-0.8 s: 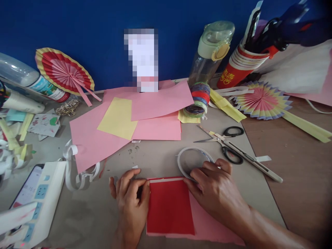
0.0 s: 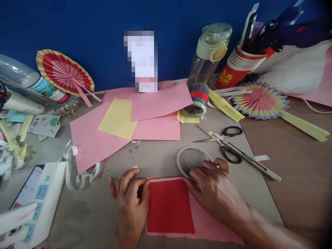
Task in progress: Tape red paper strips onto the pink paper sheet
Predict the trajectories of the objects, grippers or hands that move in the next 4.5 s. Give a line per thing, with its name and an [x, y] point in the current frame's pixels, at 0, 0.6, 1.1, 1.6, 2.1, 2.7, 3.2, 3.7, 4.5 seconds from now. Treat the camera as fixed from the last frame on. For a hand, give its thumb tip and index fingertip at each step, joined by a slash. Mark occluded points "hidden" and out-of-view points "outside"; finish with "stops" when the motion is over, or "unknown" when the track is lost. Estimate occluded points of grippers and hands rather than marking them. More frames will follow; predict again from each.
red paper square: [169, 206] [169, 206] [169, 206] [169, 206] [174, 213] [174, 202] [171, 172] [157, 158] [164, 199]
white double-sided tape roll: [195, 163] [195, 163] [195, 163] [196, 167] [197, 176] [204, 171] hidden hidden [217, 172]
left hand: [144, 180]/[147, 184] [144, 180]/[145, 185] [136, 182]/[138, 178] [139, 185]/[142, 182] [146, 189]/[144, 177] [180, 230]/[190, 225] [175, 244]/[184, 245] [153, 189]/[146, 158] [155, 208]/[154, 180]
right hand: [191, 173]/[197, 185] [190, 173]/[197, 184] [191, 174]/[197, 184] [190, 179]/[198, 190] [200, 193]/[212, 207] [226, 162]/[231, 188] unknown

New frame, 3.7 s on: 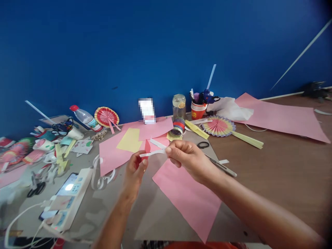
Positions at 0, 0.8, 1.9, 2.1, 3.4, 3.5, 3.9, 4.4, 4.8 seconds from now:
red paper square: [150, 148] [155, 179] [154, 193] stops
white double-sided tape roll: [162, 146] [172, 150] [168, 161] [167, 163] [170, 162] [170, 162] stops
left hand: [147, 157]/[146, 152] [148, 171]/[150, 166] [137, 192]/[129, 179] [152, 203]/[157, 190] [159, 198]/[161, 184] stops
right hand: [164, 149]/[174, 160] [167, 158]/[173, 167] [165, 169]/[170, 175] [164, 170]/[170, 177] [168, 171]/[170, 176] [168, 170]/[169, 177] [167, 168]/[169, 176] [168, 169]/[170, 176] [164, 168]/[168, 175]

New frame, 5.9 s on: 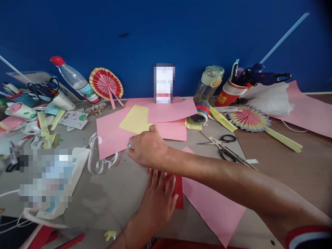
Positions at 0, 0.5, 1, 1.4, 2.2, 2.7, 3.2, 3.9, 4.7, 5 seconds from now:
white double-sided tape roll: [136, 144] [130, 145] [129, 142] [127, 138] [176, 152] [180, 154] [177, 153] [157, 142] [175, 151] [177, 151]
left hand: [172, 193]/[174, 176] [172, 193]/[174, 178] [176, 193]/[173, 178] [176, 194]/[173, 178] [177, 194]/[173, 177] [176, 194]/[173, 177] [176, 194]/[173, 176] [175, 194]/[172, 176] [171, 191]/[173, 181] [150, 169]/[155, 165]
right hand: [130, 147]/[137, 152] [126, 148]/[132, 153] [120, 144]/[125, 146] [121, 139]/[134, 145] [176, 158]/[184, 166] [180, 162]/[185, 169] [178, 162]/[184, 170] [159, 138]/[168, 150] [177, 160]/[180, 167] [179, 160]/[182, 169]

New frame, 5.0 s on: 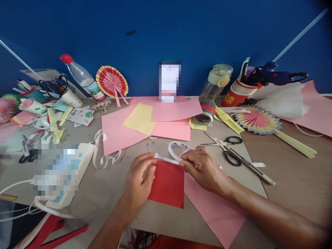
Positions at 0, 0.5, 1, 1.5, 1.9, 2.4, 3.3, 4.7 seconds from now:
white double-sided tape roll: [180, 151] [181, 150] [189, 151] [192, 152] stops
pink paper sheet: [213, 199] [213, 199] [213, 199] [207, 187] stops
left hand: [153, 167]/[158, 163] [158, 158]/[160, 160] [154, 155]/[157, 161] [161, 159]/[165, 163] [163, 160]/[168, 163] [161, 164]/[168, 151] [140, 163]/[147, 156] [159, 181]/[162, 174]
right hand: [182, 160]/[185, 168] [183, 159]/[187, 166] [186, 161]/[188, 162] [195, 163]/[193, 159] [176, 164]/[167, 158] [173, 154]/[171, 159] [175, 156]/[173, 160] [163, 154]/[167, 157]

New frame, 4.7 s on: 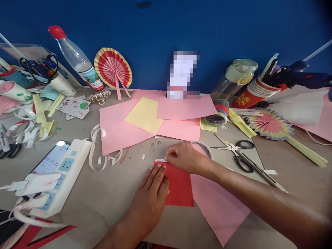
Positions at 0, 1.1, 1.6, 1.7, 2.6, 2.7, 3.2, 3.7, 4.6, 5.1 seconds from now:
white double-sided tape roll: [199, 153] [244, 173] [201, 177] [201, 177] [202, 169] stops
pink paper sheet: [216, 194] [221, 209] [217, 214] stops
right hand: [171, 157]/[177, 161] [212, 172]/[221, 177] [173, 160]/[176, 166] [172, 160]/[175, 166] [169, 158]/[174, 165] [169, 158]/[174, 166] [171, 159]/[175, 166] [171, 160]/[175, 166] [170, 159]/[172, 167] [170, 158]/[171, 165]

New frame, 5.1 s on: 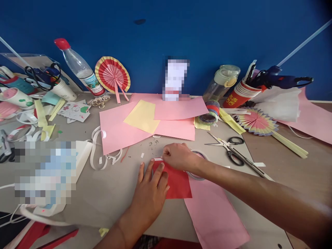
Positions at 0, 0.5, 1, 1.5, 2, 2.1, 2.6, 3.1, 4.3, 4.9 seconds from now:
white double-sided tape roll: [197, 165] [197, 165] [197, 165] [197, 165] [197, 165] [197, 165] [197, 165] [197, 165] [193, 154] [188, 153]
right hand: [167, 155]/[168, 161] [166, 156]/[167, 161] [166, 153]/[167, 158] [165, 155]/[166, 159] [162, 156]/[166, 159] [163, 155]/[166, 159] [162, 156]/[166, 159] [163, 156]/[167, 160] [154, 156]/[160, 158] [147, 149]/[152, 150]

